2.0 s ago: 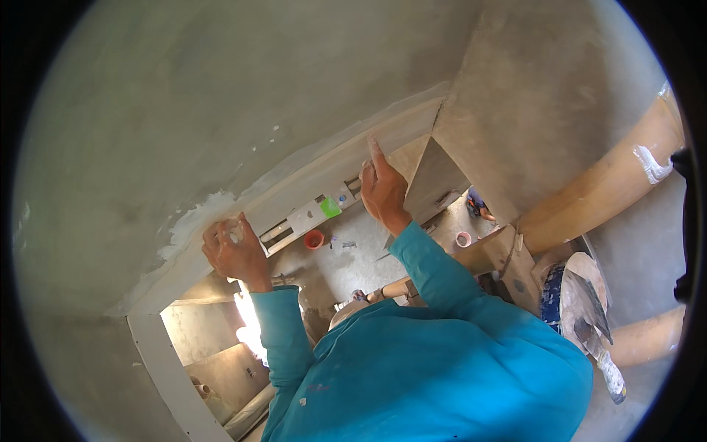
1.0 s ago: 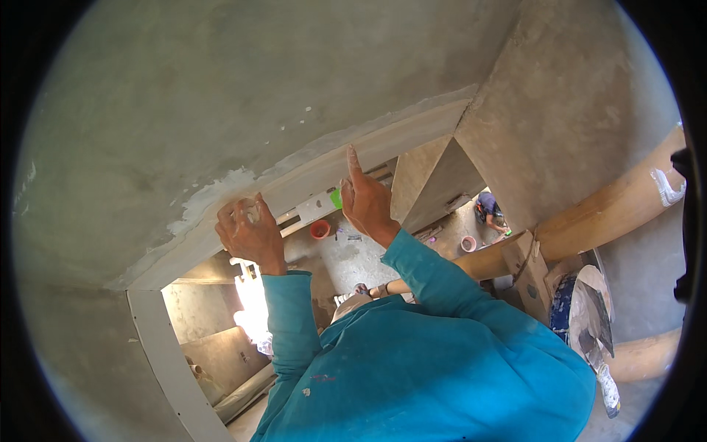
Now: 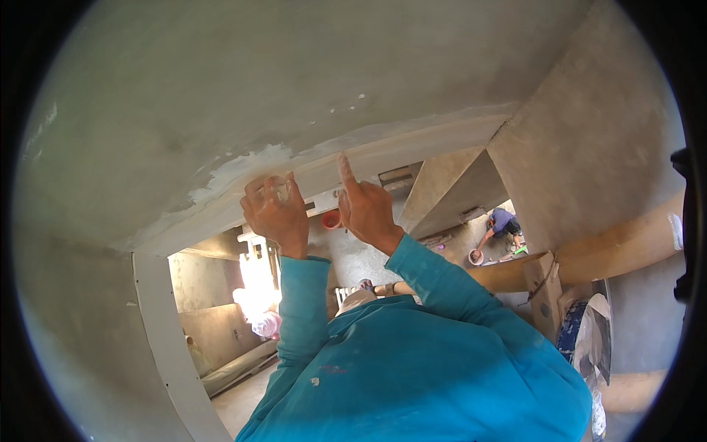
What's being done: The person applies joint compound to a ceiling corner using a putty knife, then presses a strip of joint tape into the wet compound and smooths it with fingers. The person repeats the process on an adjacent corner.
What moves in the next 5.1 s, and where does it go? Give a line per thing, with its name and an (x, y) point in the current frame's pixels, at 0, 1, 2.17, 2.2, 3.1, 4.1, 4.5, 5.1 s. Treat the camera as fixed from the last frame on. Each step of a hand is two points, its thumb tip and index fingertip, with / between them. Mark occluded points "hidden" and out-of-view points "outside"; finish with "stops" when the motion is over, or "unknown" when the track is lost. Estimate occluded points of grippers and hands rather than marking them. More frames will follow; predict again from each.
roll of white joint tape: (273, 191) (280, 224) (201, 255) (199, 256) (171, 250) (152, 258) (140, 296) (134, 316)
left hand: (287, 177)/(279, 183) (301, 225)/(287, 216) (197, 253)/(199, 245) (193, 254)/(196, 247) (175, 249)/(165, 247) (165, 258)/(152, 250) (145, 297)/(138, 290) (142, 326)/(137, 317)
right hand: (344, 196)/(346, 155) (334, 203)/(333, 161) (339, 196)/(338, 157) (340, 196)/(338, 157) (360, 190)/(363, 157) (490, 124)/(493, 121) (486, 124)/(487, 122) (501, 120)/(505, 115)

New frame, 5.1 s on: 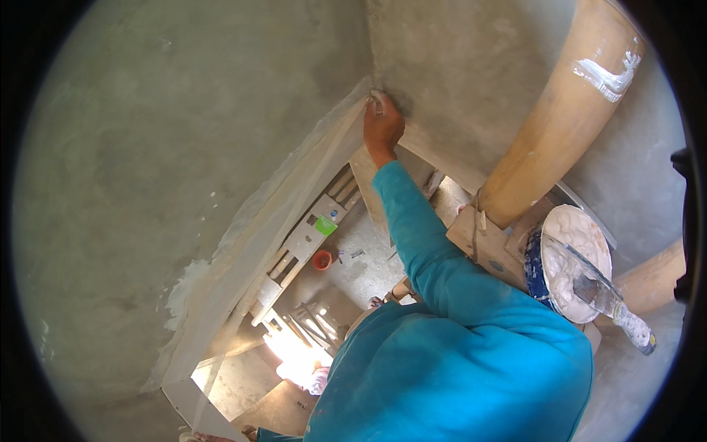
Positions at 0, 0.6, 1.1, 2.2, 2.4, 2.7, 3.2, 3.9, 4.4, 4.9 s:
roll of white joint tape: (188, 436) (189, 437) (191, 435) (191, 381) (190, 378) (187, 377) (179, 379) stops
left hand: (197, 441)/(192, 435) (190, 436)/(196, 433) (193, 434)/(197, 428) (187, 379)/(188, 375) (186, 376)/(186, 372) (183, 375)/(183, 372) (176, 375)/(176, 372) (178, 372)/(174, 374) (174, 378)/(175, 373) (174, 378)/(173, 373)
right hand: (372, 100)/(374, 92) (368, 98)/(371, 96) (370, 103)/(374, 97) (358, 113)/(364, 101) (358, 114)/(364, 101) (356, 118)/(364, 102) (350, 125)/(360, 107) (360, 116)/(371, 97) (360, 118)/(371, 97) (372, 118)/(369, 96)

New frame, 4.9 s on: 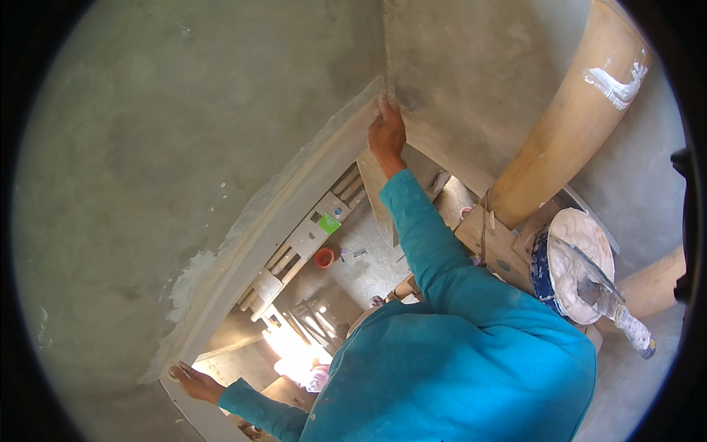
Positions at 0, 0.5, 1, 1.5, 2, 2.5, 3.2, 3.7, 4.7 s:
roll of white joint tape: (176, 372) (175, 371) (174, 372) (174, 370) (175, 369) (177, 362) (178, 361) (177, 362) (181, 356)
right hand: (382, 116)/(379, 94) (392, 116)/(395, 112) (387, 119)/(388, 103) (376, 117)/(377, 95) (343, 174)/(331, 156) (309, 206)/(293, 195) (301, 207)/(283, 195) (260, 262)/(242, 260) (220, 317)/(208, 317)

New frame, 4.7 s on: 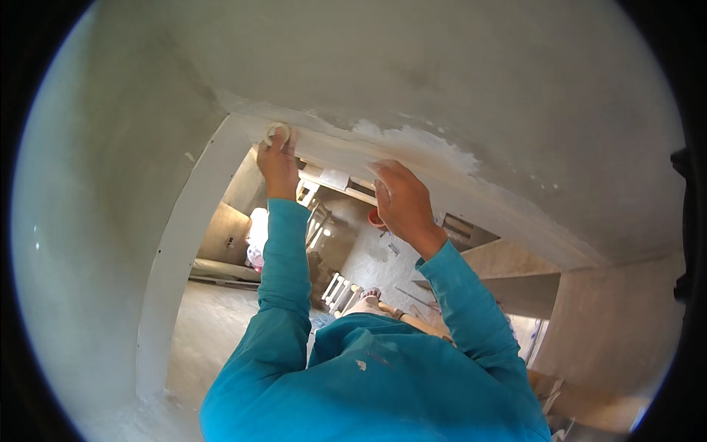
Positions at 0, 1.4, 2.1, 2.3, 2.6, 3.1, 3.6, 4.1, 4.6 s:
roll of white joint tape: (278, 135) (195, 179) (192, 265) (190, 272) (198, 274) (190, 235) (195, 265) (185, 263) (183, 255)
left hand: (277, 131)/(276, 129) (194, 177)/(188, 166) (194, 265)/(197, 259) (189, 270)/(196, 266) (208, 272)/(209, 275) (206, 237)/(202, 237) (200, 275)/(207, 259) (195, 277)/(194, 256) (194, 255)/(185, 243)
right hand: (381, 184)/(373, 169) (369, 167)/(361, 153) stops

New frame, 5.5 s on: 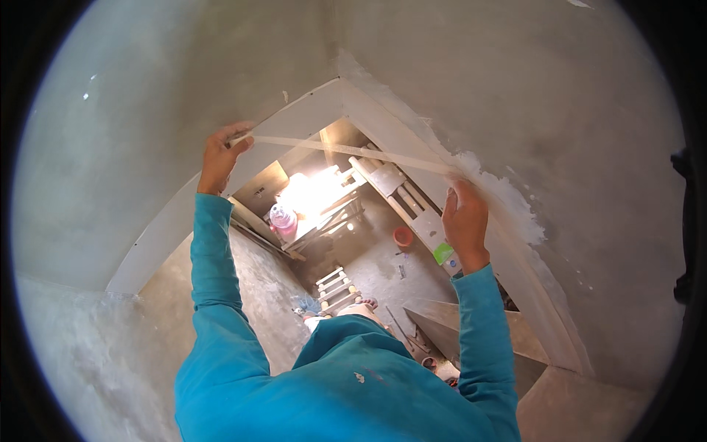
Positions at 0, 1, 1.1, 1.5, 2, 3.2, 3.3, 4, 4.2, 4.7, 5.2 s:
roll of white joint tape: (237, 139) (263, 120) (272, 113) (288, 100) (258, 123) (329, 88) stops
left hand: (250, 139)/(252, 129) (277, 121)/(266, 117) (287, 110)/(274, 106) (302, 95)/(285, 88) (276, 121)/(268, 114) (341, 86)/(333, 81) stops
right hand: (452, 191)/(449, 177) (452, 190)/(449, 177) (452, 190)/(449, 177) (452, 190)/(449, 177) (453, 190)/(449, 177) (450, 192)/(448, 179) (451, 192)/(448, 180) (451, 194)/(449, 180) (451, 194)/(449, 179) (442, 199)/(442, 184) (405, 181)/(415, 158)

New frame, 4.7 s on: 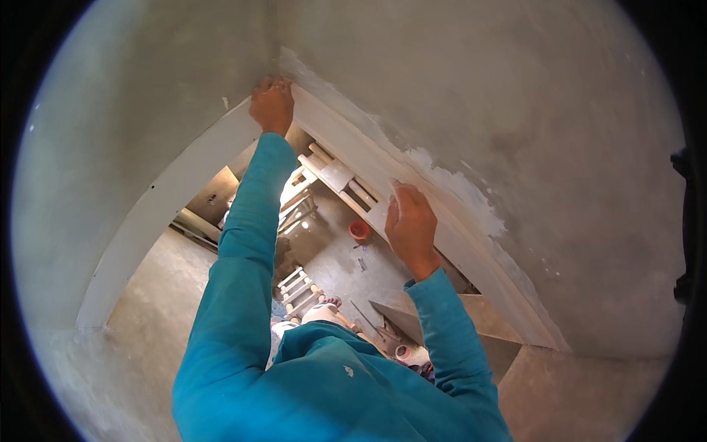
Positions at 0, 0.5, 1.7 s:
right hand: (394, 197)/(393, 182) (354, 181)/(363, 155) (330, 160)/(346, 131)

